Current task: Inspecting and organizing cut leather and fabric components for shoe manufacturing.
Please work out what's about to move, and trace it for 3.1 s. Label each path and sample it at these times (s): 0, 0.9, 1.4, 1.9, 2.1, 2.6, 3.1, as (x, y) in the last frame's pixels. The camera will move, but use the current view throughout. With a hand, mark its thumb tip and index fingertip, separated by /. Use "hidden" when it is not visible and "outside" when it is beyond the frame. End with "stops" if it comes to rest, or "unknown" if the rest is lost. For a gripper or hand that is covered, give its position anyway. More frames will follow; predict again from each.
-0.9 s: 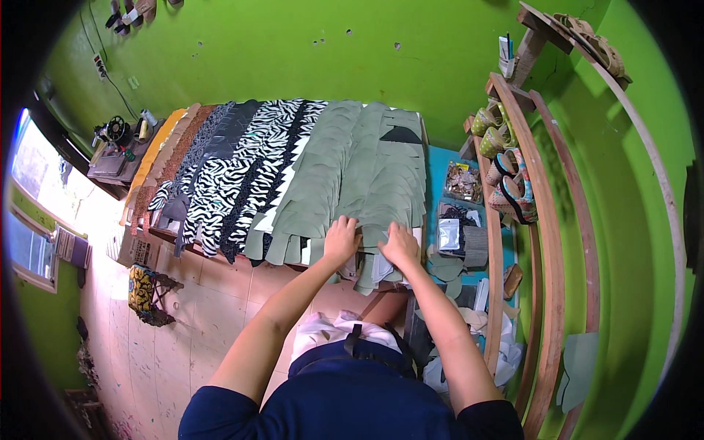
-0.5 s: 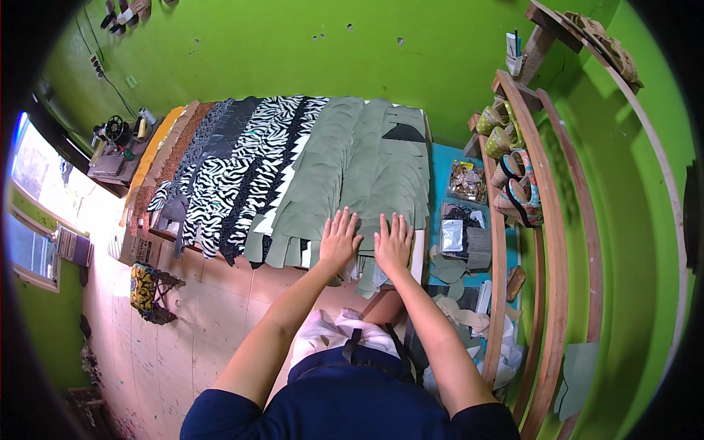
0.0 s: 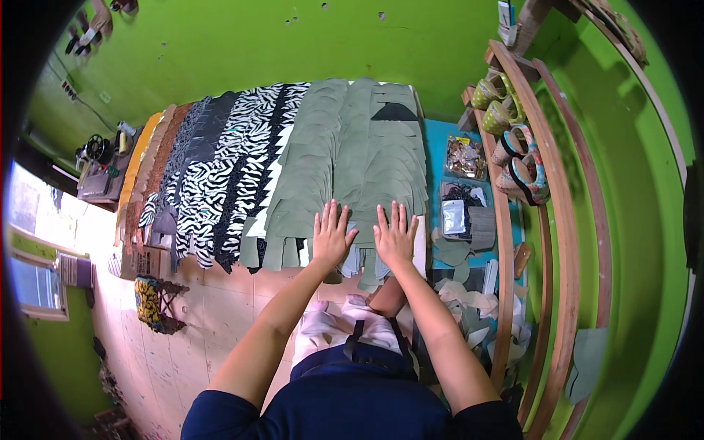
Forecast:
light blue-grey fabric piece: hidden (447, 361) (447, 361) (447, 361) (447, 361) (447, 364) (423, 370)
left hand: (356, 230)/(344, 207) (351, 327)/(367, 327) (388, 354)/(395, 352) (423, 349)/(436, 349) (430, 349)/(443, 350) (431, 354)/(445, 354) (435, 361)/(461, 361)
right hand: (378, 227)/(382, 206) (391, 344)/(412, 338) (407, 390)/(412, 387) (445, 376)/(449, 375) (447, 372)/(451, 375) (455, 369)/(457, 372) (437, 365)/(440, 360)

